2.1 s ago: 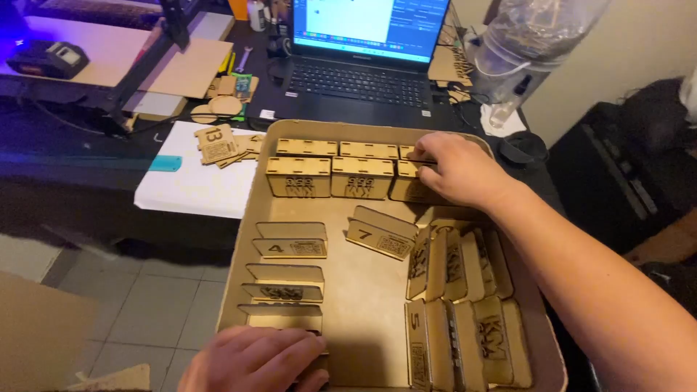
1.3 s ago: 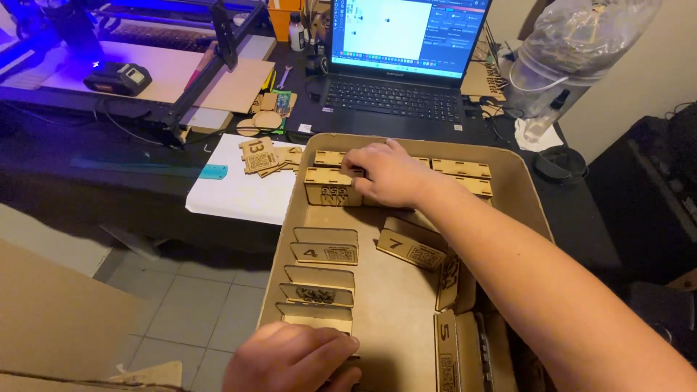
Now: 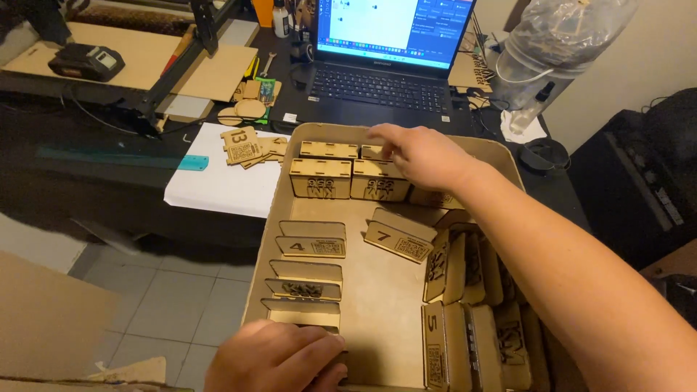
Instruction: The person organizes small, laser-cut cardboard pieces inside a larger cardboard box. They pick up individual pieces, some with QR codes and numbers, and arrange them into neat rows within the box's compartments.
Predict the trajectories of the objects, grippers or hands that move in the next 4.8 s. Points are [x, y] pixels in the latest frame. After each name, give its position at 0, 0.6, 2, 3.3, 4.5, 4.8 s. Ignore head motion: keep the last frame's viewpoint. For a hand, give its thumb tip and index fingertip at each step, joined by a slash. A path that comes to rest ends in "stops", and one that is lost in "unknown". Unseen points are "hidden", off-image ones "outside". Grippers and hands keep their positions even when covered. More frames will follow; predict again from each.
KM 656 cardboard stand with QR code: hidden hidden [395, 287] [477, 304] [433, 231] [419, 230]
left hand: [346, 364]/[339, 344] [344, 370]/[338, 343] [385, 241]/[374, 256] [451, 293]/[476, 254] [402, 209]/[382, 215] [394, 257]/[388, 227]
right hand: [400, 155]/[368, 133] [459, 156]/[431, 135] [459, 323]/[419, 265] [504, 368]/[480, 373] [580, 260]/[543, 193] [450, 260]/[452, 196]

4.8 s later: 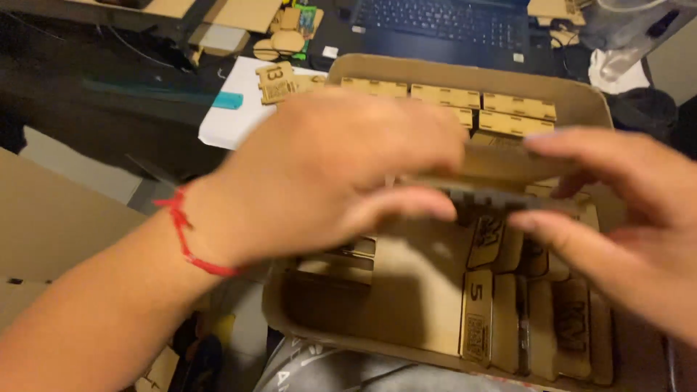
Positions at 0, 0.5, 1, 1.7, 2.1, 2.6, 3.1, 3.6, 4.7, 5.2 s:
cardboard stand numbered 4: [353, 189] [353, 189] [355, 189] [363, 188] [383, 182] [401, 183] [453, 236] [449, 221] stops
cardboard stand numbered 7: [451, 190] [451, 190] [451, 190] [451, 190] [451, 190] [456, 175] [484, 214] [477, 188] [488, 186] [488, 186]
KM 656 cardboard stand with QR code: [485, 185] [613, 126] [589, 216] [414, 300] stops
KM 656 cardboard stand with QR code: hidden [341, 225] [341, 225] [341, 225] [341, 225] [341, 225] [342, 228] [344, 231] [359, 187] [389, 215]
left hand: [460, 215]/[450, 175] [322, 167]/[323, 157] [331, 182]/[323, 182] [341, 181]/[332, 179] [367, 170]/[354, 175] [397, 182]/[378, 178] [474, 205]/[462, 188] [335, 223]/[343, 212] [359, 169]/[407, 142] [365, 183]/[388, 180]
right hand: [520, 226]/[539, 142] [655, 158]/[604, 109] [629, 263]/[625, 181] [443, 315]/[423, 289] [489, 202]/[481, 176] [466, 174]/[480, 178] [472, 181]/[472, 167] [483, 184]/[477, 145] [559, 365]/[553, 314] [572, 356]/[560, 308]

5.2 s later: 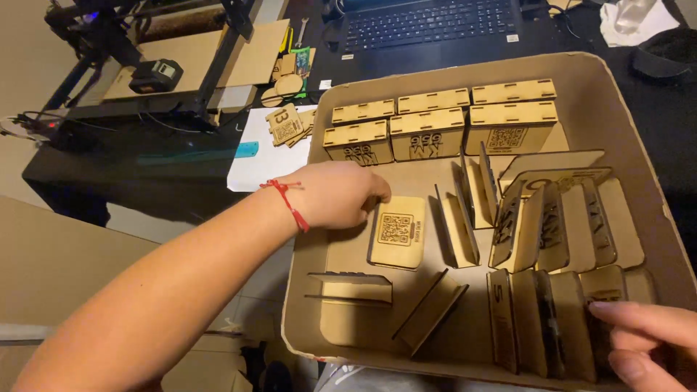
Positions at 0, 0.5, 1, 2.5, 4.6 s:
KM 656 cardboard stand with QR code: [397, 231] [389, 235] [367, 218] [339, 220] hidden
KM 656 cardboard stand with QR code: [351, 289] [351, 289] [351, 289] [351, 289] [361, 232]
left hand: [358, 209]/[384, 200] [385, 216]/[415, 218] [349, 216]/[335, 213] [324, 176]/[313, 196] [373, 211]/[358, 218]
right hand: [614, 356]/[591, 303] [618, 360]/[597, 312] [608, 362]/[592, 322] [605, 356]/[582, 313] unknown

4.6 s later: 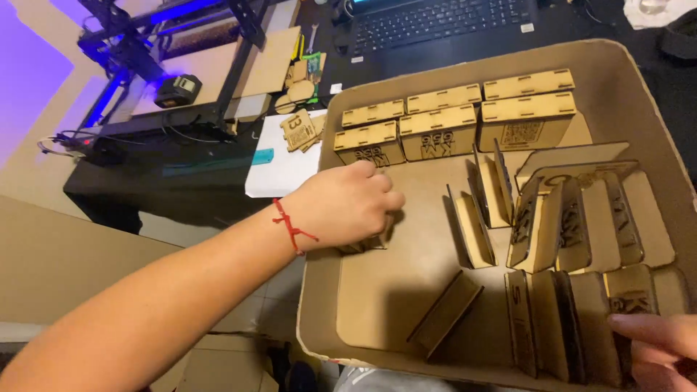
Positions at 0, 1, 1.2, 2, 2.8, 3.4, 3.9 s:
cardboard stand numbered 4: [469, 228] [469, 228] [469, 228] [469, 228] [469, 228] [469, 228] [447, 231]
cardboard stand numbered 7: [493, 185] [493, 185] [493, 185] [493, 185] [493, 185] [493, 185] [487, 199]
KM 656 cardboard stand with QR code: [445, 315] [443, 301] [442, 307] [411, 228] [401, 221] [406, 241] [406, 241]
KM 656 cardboard stand with QR code: [370, 234] [394, 217] stops
left hand: [383, 212]/[369, 220] [401, 284]/[453, 284] [427, 271]/[427, 288] [393, 216]/[399, 212] [396, 191]/[409, 195] [429, 208]/[439, 198] [450, 197]/[465, 206]

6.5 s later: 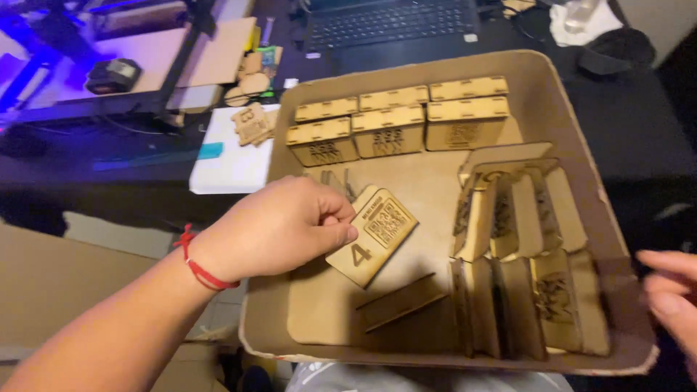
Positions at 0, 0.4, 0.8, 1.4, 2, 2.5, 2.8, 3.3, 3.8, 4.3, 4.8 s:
large cardboard box: [430, 212] [430, 212] [430, 212] [422, 201] [430, 203] [425, 207] [420, 211] [422, 208] [429, 205] [422, 194] [422, 194]
cardboard stand numbered 4: [372, 236] [418, 249] [405, 252] stops
KM 656 cardboard stand with QR code: [347, 204] [347, 204] [347, 204] [347, 204] [347, 204] [347, 204] [347, 204] [340, 220] [344, 225] [360, 193] [379, 205]
KM 656 cardboard stand with QR code: [310, 177] [310, 177] [310, 177] [310, 177] [310, 177] [310, 177] [310, 177] [281, 222] [289, 207] [309, 134] [336, 141]
KM 656 cardboard stand with QR code: [334, 181] [334, 181] [334, 181] [334, 181] [334, 181] [334, 181] [334, 181] [290, 224] [297, 220] [314, 166] [347, 174]
translucent teal ruler: [158, 158] [158, 158] [158, 158] [158, 158] [158, 158] [158, 158] [158, 158] [158, 158] [158, 158] [158, 158] [111, 163]
left hand: [352, 230]/[330, 246] [402, 258]/[376, 262] [287, 173]/[284, 173] [262, 235]/[291, 219] [273, 236]/[292, 204] [257, 224]/[268, 194] [255, 234]/[269, 199] [249, 238]/[267, 204] [232, 245]/[257, 204] [223, 176]/[215, 152] [187, 168]/[178, 156]
right hand: [660, 297]/[646, 256] [666, 302]/[659, 260] [663, 297]/[649, 256] [640, 223]/[587, 188] [554, 131]/[507, 145] [600, 152]/[597, 115] [350, 188]/[311, 200] [308, 201]/[296, 208] [338, 206]/[307, 196] [340, 182]/[308, 130] [367, 187]/[334, 135]

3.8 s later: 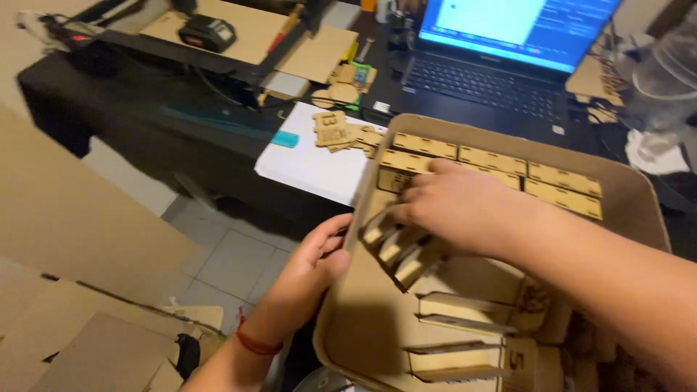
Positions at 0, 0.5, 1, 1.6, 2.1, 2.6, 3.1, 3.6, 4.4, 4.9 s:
large cardboard box: [495, 272] [483, 257] stops
cardboard stand numbered 4: [466, 313] [466, 313] [466, 313] [466, 313] [466, 313] [466, 313] [466, 313] [466, 313] [466, 315] [484, 285]
KM 656 cardboard stand with QR code: [419, 265] [461, 244] [467, 259] [376, 192] [274, 149] [267, 142] [264, 136] [277, 131] [292, 140] [292, 140]
KM 656 cardboard stand with QR code: [380, 230] [439, 172] [445, 184] [392, 114] [283, 105] [283, 109] [284, 106] [302, 113] stops
KM 656 cardboard stand with QR code: [399, 248] [450, 206] [457, 220] [388, 151] [280, 127] [279, 125] [277, 121] [292, 123] stops
translucent teal ruler: [229, 125] [229, 125] [189, 117] [173, 111] stops
left hand: [344, 255]/[356, 217] [306, 172]/[304, 146] [268, 150]/[258, 135] [346, 233]/[311, 155] [284, 174]/[235, 121] [298, 168]/[276, 153] [286, 162]/[289, 161] [308, 147]/[297, 163] [455, 313]/[430, 298] [475, 284]/[453, 277]
right hand: [429, 246]/[400, 226] [461, 230]/[438, 169] [471, 240]/[450, 179] [387, 173]/[387, 98] [287, 142]/[292, 121] [282, 128]/[287, 121] [279, 123]/[278, 113] [442, 263]/[419, 236] outside unknown

